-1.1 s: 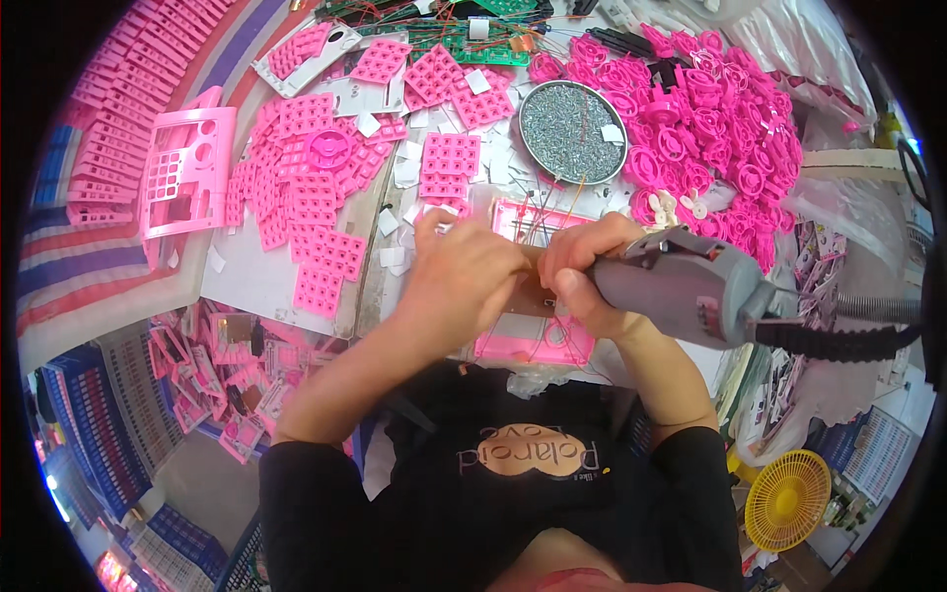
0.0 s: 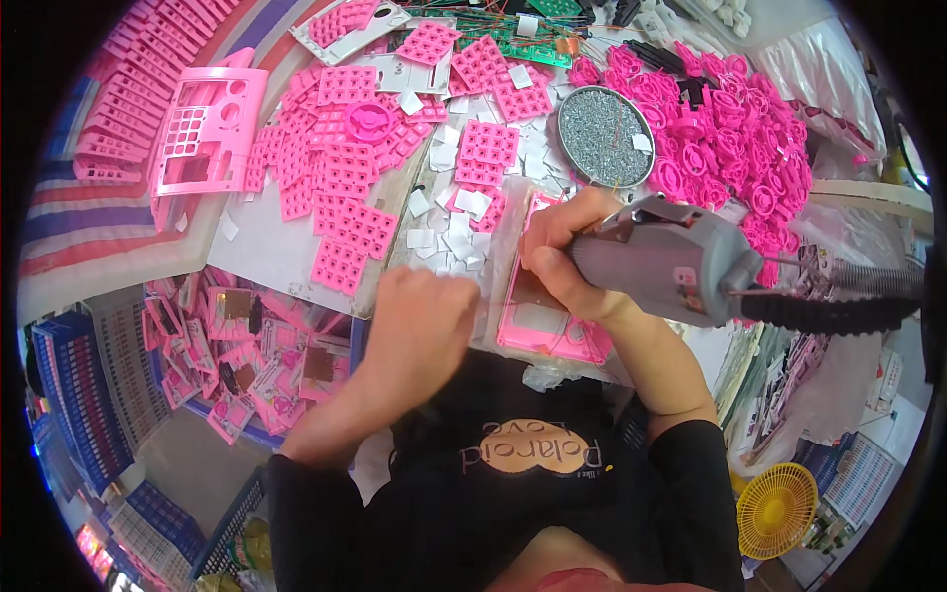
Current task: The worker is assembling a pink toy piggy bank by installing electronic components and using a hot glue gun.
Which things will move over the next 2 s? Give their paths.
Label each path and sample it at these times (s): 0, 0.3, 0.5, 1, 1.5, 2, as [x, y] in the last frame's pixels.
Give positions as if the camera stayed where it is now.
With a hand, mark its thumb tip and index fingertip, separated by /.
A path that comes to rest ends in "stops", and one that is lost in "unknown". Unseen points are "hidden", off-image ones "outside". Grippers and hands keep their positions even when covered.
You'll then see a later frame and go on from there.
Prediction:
gray electric screwdriver: [663, 262] [719, 221] [753, 191] [852, 160] stops
small round buzzer disc with thin wires: [576, 330] [576, 330] [576, 330] [565, 313] [554, 296] [547, 296]
left hand: [469, 323]/[476, 294] [533, 366]/[542, 352] [538, 355]/[544, 349] [527, 320]/[535, 315] [519, 299]/[530, 273] [528, 312]/[530, 303]
right hand: [526, 255]/[550, 238] [578, 231]/[591, 179] [626, 229]/[669, 139] [553, 308]/[545, 288] [562, 303]/[559, 269] [563, 304]/[560, 276]

